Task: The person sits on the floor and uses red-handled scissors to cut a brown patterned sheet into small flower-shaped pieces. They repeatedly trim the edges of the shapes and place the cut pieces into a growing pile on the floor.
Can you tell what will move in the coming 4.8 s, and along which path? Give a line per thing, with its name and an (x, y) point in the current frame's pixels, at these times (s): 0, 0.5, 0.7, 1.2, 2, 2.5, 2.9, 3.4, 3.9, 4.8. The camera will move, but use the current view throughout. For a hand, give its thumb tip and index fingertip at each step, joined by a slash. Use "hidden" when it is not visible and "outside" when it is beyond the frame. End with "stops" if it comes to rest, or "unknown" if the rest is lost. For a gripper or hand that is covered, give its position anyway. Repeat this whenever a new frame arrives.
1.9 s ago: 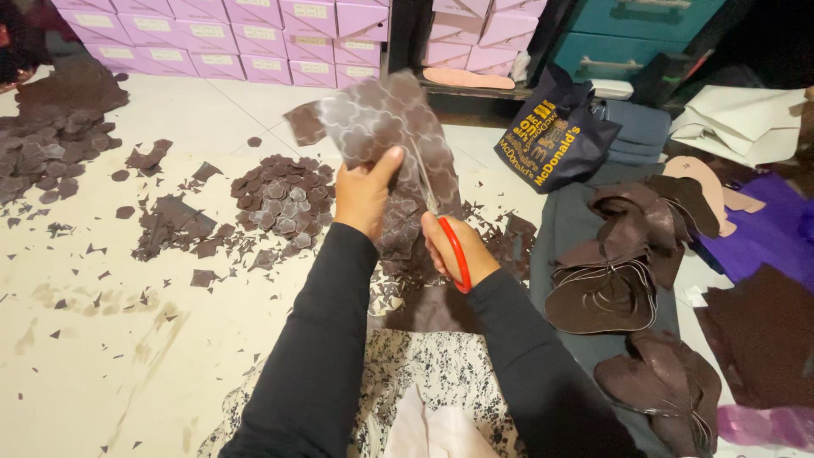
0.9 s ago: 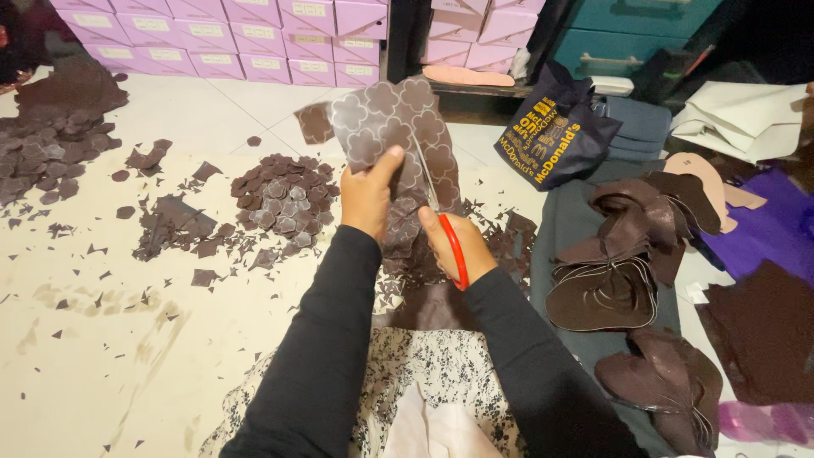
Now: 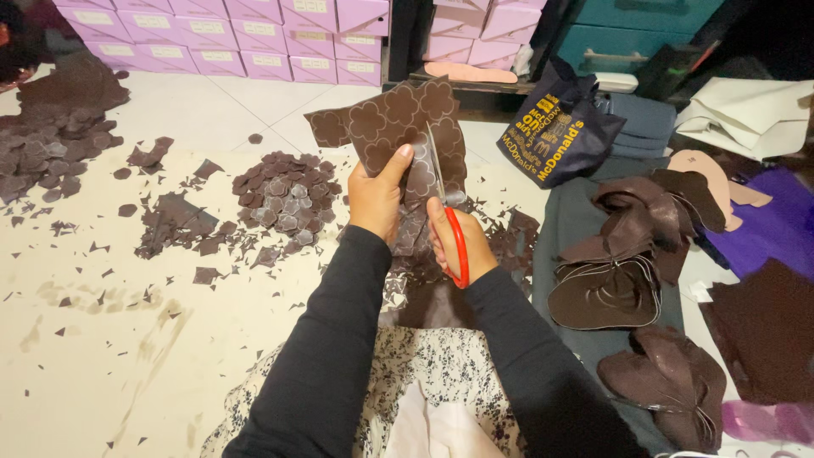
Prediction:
brown flower-patterned sheet: (401, 130) (414, 137) (415, 138) (414, 136) (410, 135) (410, 139) (409, 139) (421, 146) (419, 149) (408, 172)
left hand: (405, 151)/(403, 143) (418, 159)/(417, 149) (421, 161)/(420, 151) (422, 159)/(420, 151) (415, 155)/(414, 147) (413, 155)/(412, 146) (409, 154)/(408, 143) (425, 162)/(426, 155) (422, 160)/(424, 157) (410, 165)/(386, 150)

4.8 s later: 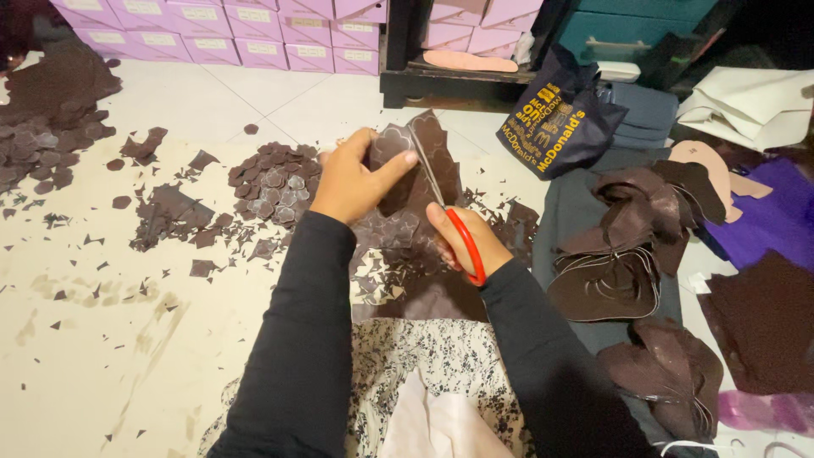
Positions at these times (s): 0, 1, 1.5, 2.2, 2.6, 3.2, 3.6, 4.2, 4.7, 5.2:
red-handled scissors: (444, 206) (441, 211) (438, 211) (436, 208) (440, 207) (441, 205) (472, 190) (507, 180) (441, 215) (435, 216)
brown flower-patterned sheet: (407, 163) (410, 181) (407, 176) (400, 173) (406, 181) (401, 191) (419, 208) (436, 180) (368, 114) (387, 116)
left hand: (409, 156)/(384, 140) (406, 165)/(406, 170) (402, 162)/(402, 166) (399, 154)/(403, 160) (410, 161)/(409, 173) (408, 162)/(405, 177) (411, 170)/(423, 170) (430, 177)/(432, 189) (377, 139)/(371, 127) (394, 141)/(386, 132)
right hand: (434, 207)/(443, 236) (435, 216)/(440, 244) (430, 210)/(437, 241) (426, 206)/(435, 242) (430, 205)/(432, 237) (431, 202)/(437, 239) (440, 211)/(438, 198) (468, 190)/(471, 175) (431, 221)/(425, 242) (427, 221)/(423, 247)

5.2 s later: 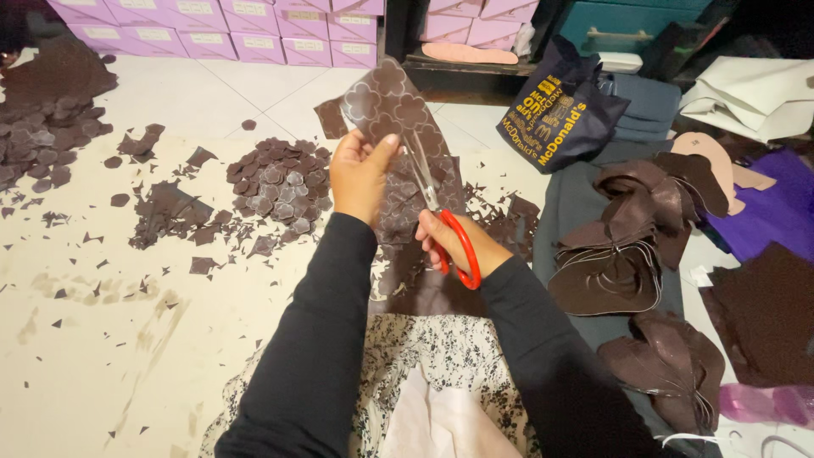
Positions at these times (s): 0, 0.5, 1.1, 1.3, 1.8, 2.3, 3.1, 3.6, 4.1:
red-handled scissors: (435, 211) (440, 207) (451, 196) stops
brown flower-patterned sheet: (385, 111) (389, 107) (417, 114) (417, 110) (413, 106) (414, 113) (422, 112) (422, 114) (421, 120)
left hand: (392, 136)/(385, 127) (397, 136)/(389, 133) (424, 146)/(419, 139) (421, 144)/(417, 137) (418, 141)/(412, 136) (415, 140)/(407, 129) (421, 141)/(413, 122) (416, 143)/(410, 123) (413, 148)/(409, 125)
right hand: (427, 216)/(423, 242) (431, 210)/(428, 238) (442, 195)/(439, 227) (441, 193)/(440, 228) (439, 192)/(443, 226) (434, 198)/(439, 231) (441, 193)/(443, 226) (441, 197)/(445, 232) (442, 198)/(454, 233)

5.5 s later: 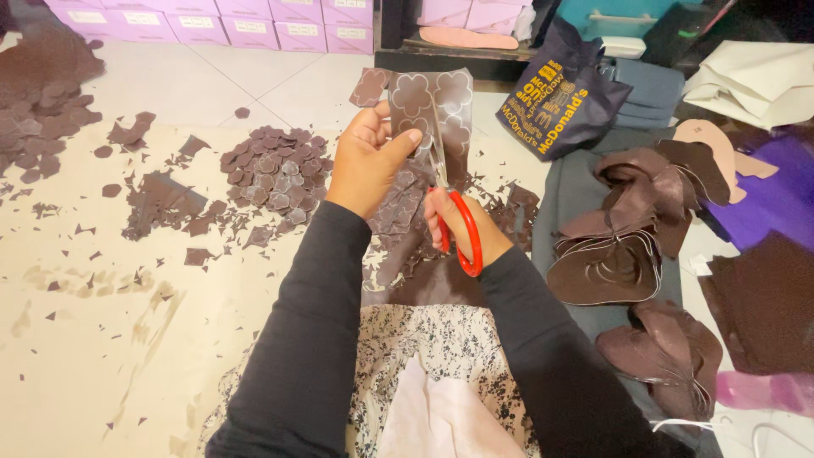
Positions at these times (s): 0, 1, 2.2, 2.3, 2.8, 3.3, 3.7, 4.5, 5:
brown flower-patterned sheet: (426, 108) (402, 95) (430, 117) (430, 117) (413, 119) (417, 122) (408, 122) (419, 135) (413, 131)
left hand: (415, 136)/(409, 107) (400, 123)/(390, 104) (426, 142)/(418, 114) (426, 141)/(418, 114) (408, 127)/(409, 116) (417, 131)/(414, 120) (411, 128)/(408, 117) (424, 131)/(419, 129) (419, 129)/(415, 126)

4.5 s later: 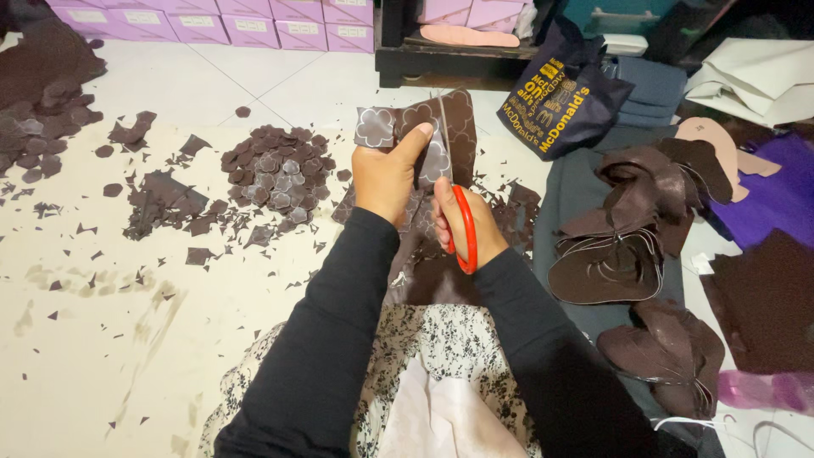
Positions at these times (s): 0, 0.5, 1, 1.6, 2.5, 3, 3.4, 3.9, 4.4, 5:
red-handled scissors: (452, 184) (450, 184) (448, 186) (445, 185) (470, 173) (500, 161) (466, 187) (437, 202) stops
brown flower-patterned sheet: (420, 134) (414, 130) (414, 137) (401, 135) (402, 134) (438, 154) (405, 131) stops
left hand: (425, 130)/(420, 128) (420, 128)/(415, 124) (424, 131)/(417, 131) (416, 129)/(409, 129) (420, 136)/(423, 137) (409, 131)/(420, 126) (379, 110)/(379, 119) (360, 110)/(370, 121) stops
right hand: (443, 181)/(439, 215) (439, 182)/(439, 216) (439, 186)/(438, 219) (433, 183)/(442, 220) (444, 177)/(443, 188) (463, 173)/(472, 174) (455, 190)/(448, 212) (432, 208)/(431, 237) (435, 205)/(433, 238) (439, 203)/(433, 237)

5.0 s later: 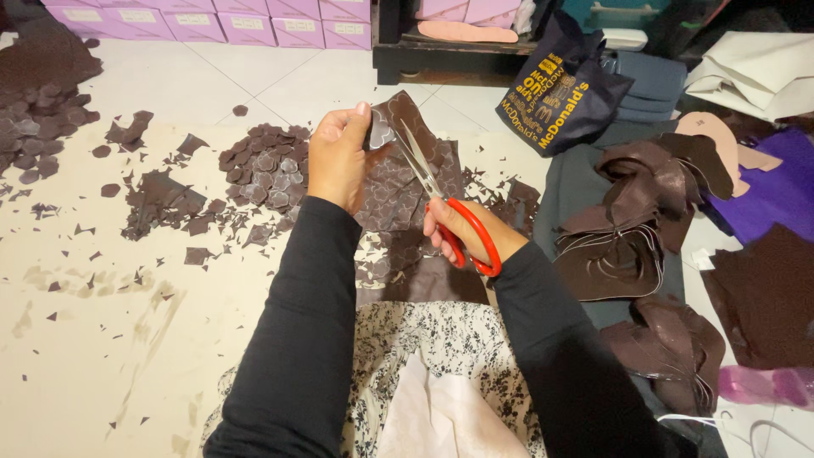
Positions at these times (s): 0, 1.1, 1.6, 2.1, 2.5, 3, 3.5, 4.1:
red-handled scissors: (439, 198) (437, 199) (439, 199) (445, 191) (451, 185) (447, 187) (455, 181) (448, 187)
brown flower-patterned sheet: (398, 126) (405, 130) (407, 129) (418, 149) (430, 155) (422, 154) (408, 145) (409, 129)
left hand: (362, 106)/(368, 116) (366, 109)/(375, 120) (369, 110)/(380, 121) (396, 124)/(402, 138) (416, 132)/(417, 144) (422, 146)/(424, 144) (415, 144)/(418, 134) (416, 134)/(411, 113)
right hand: (437, 200)/(432, 235) (435, 202)/(430, 235) (436, 200)/(431, 233) (443, 192)/(433, 228) (442, 184)/(442, 220) (438, 187)/(441, 220) (444, 183)/(444, 214) (440, 194)/(434, 217)

